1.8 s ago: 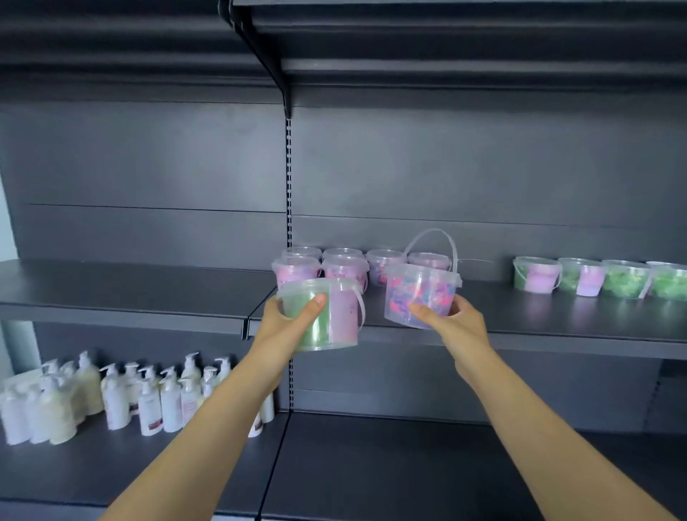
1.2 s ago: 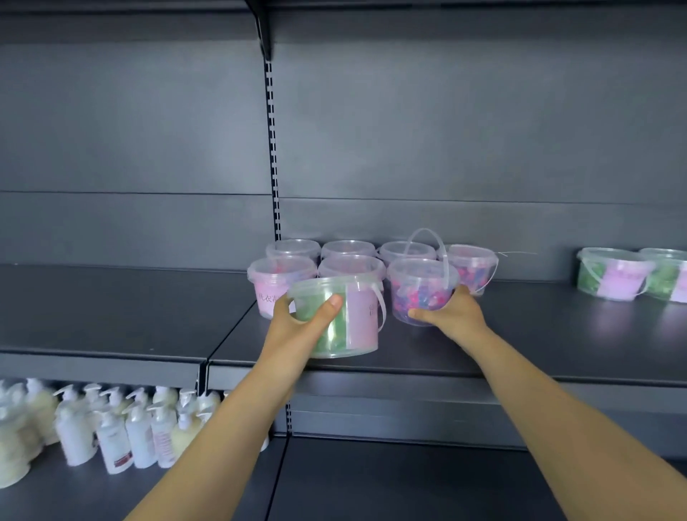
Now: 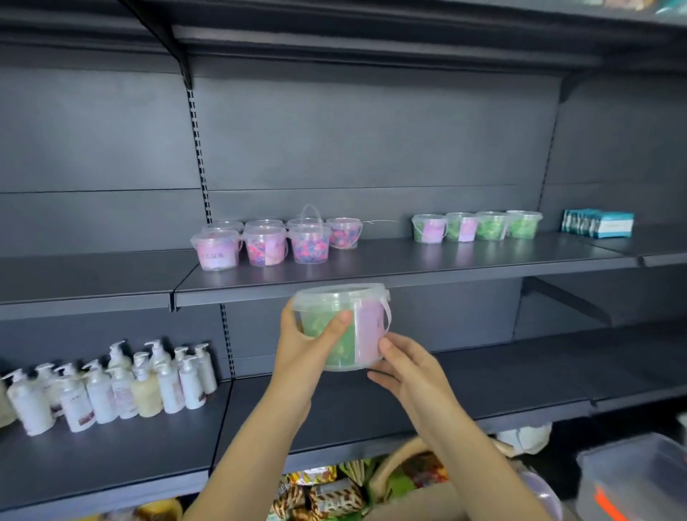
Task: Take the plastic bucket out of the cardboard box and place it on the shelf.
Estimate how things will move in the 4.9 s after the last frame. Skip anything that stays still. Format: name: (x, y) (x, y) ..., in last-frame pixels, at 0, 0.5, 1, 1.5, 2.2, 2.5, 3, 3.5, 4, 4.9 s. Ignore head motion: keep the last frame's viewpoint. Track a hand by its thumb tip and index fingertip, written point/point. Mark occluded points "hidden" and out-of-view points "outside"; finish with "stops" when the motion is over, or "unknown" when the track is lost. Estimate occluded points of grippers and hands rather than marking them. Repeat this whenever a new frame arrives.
clear bucket of green pods: (341, 327) (571, 333) (590, 264) (483, 230) (445, 237) stops
left hand: (345, 312)/(318, 291) (591, 316)/(537, 290) (598, 252)/(552, 232) (489, 223)/(465, 213) (447, 240)/(439, 227) (455, 240)/(434, 232) (437, 249)/(428, 248) (475, 288)/(457, 282) (480, 487)/(457, 478) outside
right hand: (381, 341)/(373, 335) (611, 348)/(580, 342) (613, 279)/(589, 276) (491, 239)/(484, 238) (451, 246)/(451, 242) (452, 246)/(452, 241) (476, 245)/(478, 239) (527, 297)/(522, 283) (547, 463)/(534, 440) outside

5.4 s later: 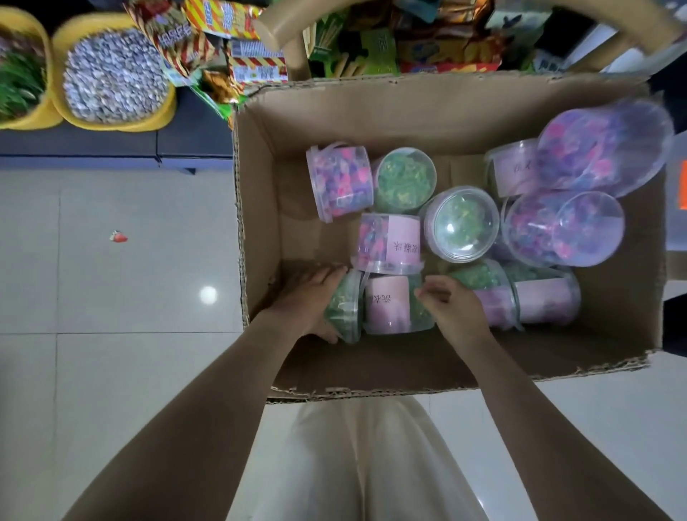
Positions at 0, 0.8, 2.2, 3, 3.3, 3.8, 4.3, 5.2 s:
clear bucket of green pods: (339, 305) (317, 309) (313, 297) hidden hidden hidden hidden hidden
left hand: (337, 339)/(344, 262) (343, 301)/(297, 297) (328, 285)/(309, 289) unknown
right hand: (415, 290)/(421, 281) (382, 247)/(390, 217) (389, 265)/(412, 214) unknown

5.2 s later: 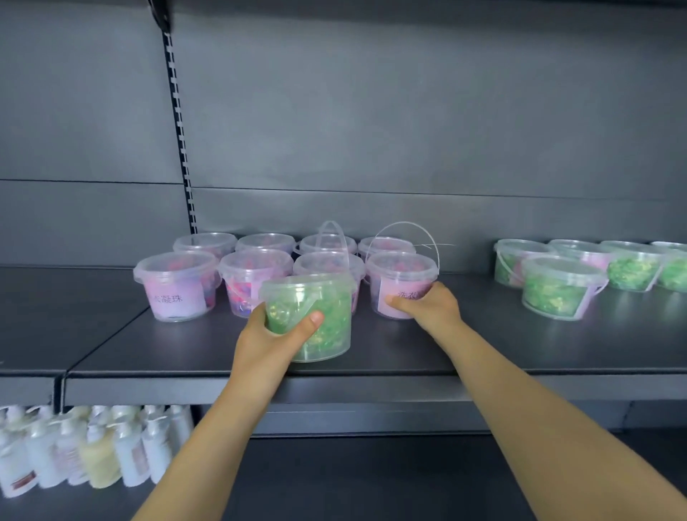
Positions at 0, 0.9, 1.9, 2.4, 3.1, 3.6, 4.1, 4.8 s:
clear bucket of green pods: (308, 316) (522, 411) outside outside (627, 287) stops
left hand: (317, 314)/(297, 301) (563, 422)/(510, 383) outside outside (656, 305)/(602, 287) (681, 343)/(644, 322) outside unknown
right hand: (385, 299)/(411, 286) (604, 411)/(586, 416) outside outside (656, 303)/(641, 289) outside outside outside

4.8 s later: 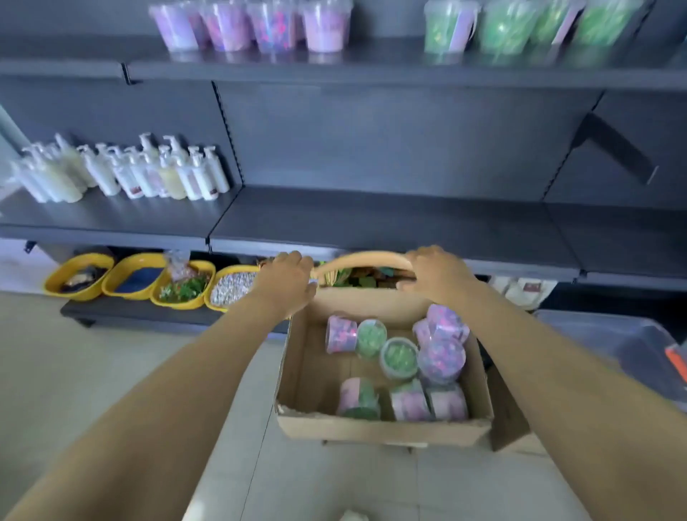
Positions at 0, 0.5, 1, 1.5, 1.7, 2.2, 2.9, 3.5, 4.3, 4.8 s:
clear bucket of green pods: (359, 399) (359, 399) (359, 399) (368, 397) (368, 394) (353, 390) (348, 388) (329, 351) (352, 195) (458, 64)
clear bucket of green pods: (409, 402) (409, 402) (409, 402) (409, 399) (410, 400) (416, 405) (404, 400) (396, 353) (478, 182) (582, 56)
left hand: (313, 278)/(306, 262) (322, 352)/(320, 341) (339, 373)/(339, 373) (372, 380)/(353, 388) (367, 375)/(353, 389) (347, 381)/(335, 362) (353, 393)/(343, 380) (334, 341)/(322, 360) (357, 182)/(345, 206) (461, 49)/(431, 81)
right hand: (397, 281)/(409, 260) (392, 374)/(400, 363) (398, 395)/(408, 396) (406, 397)/(415, 399) (403, 394)/(413, 406) (402, 386)/(419, 419) (396, 382)/(401, 403) (391, 351)/(395, 351) (466, 194)/(482, 185) (567, 75)/(585, 61)

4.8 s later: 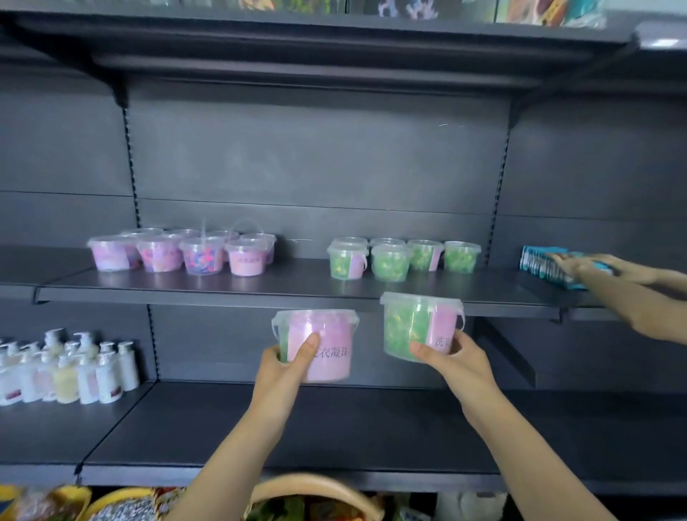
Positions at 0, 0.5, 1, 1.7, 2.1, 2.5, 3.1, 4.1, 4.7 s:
clear bucket of green pods: (316, 344) (391, 280) (445, 262) (435, 264) stops
clear bucket of green pods: (421, 328) (461, 278) (493, 266) (477, 264) stops
left hand: (317, 332)/(303, 344) (391, 273)/(376, 283) (445, 257)/(429, 265) (445, 270)/(422, 268) (442, 277)/(420, 271) (422, 286)/(409, 285) (318, 333)/(310, 315) outside outside
right hand: (410, 346)/(426, 329) (450, 287)/(470, 282) (486, 274)/(501, 269) (469, 279)/(480, 270) (468, 282)/(477, 277) (479, 287)/(486, 281) (420, 352)/(435, 335) outside outside

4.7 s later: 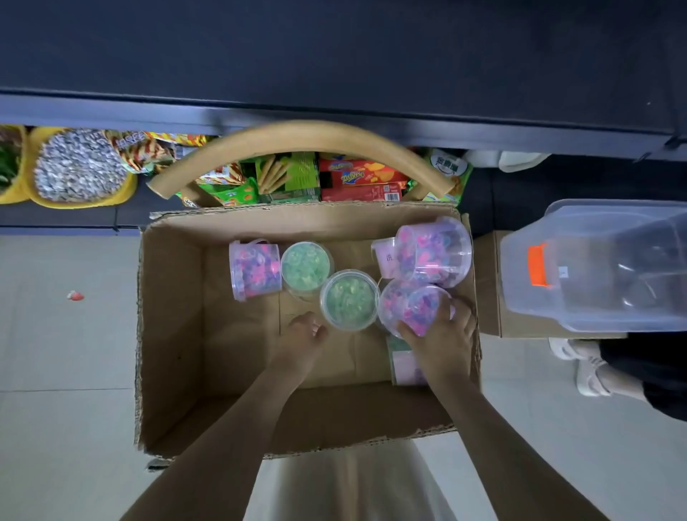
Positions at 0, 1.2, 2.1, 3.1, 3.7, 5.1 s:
clear bucket of pink and blue pods: (433, 252) (442, 256) (341, 307) (376, 330) hidden hidden
clear bucket of pink and blue pods: (415, 308) (423, 323) (404, 332) (557, 337) hidden hidden
left hand: (322, 324)/(322, 324) (441, 277)/(426, 226) (352, 313)/(328, 311) (420, 388)/(336, 288) unknown
right hand: (398, 324)/(443, 296) (397, 338)/(449, 342) (397, 328)/(411, 344) (587, 430)/(517, 312) unknown

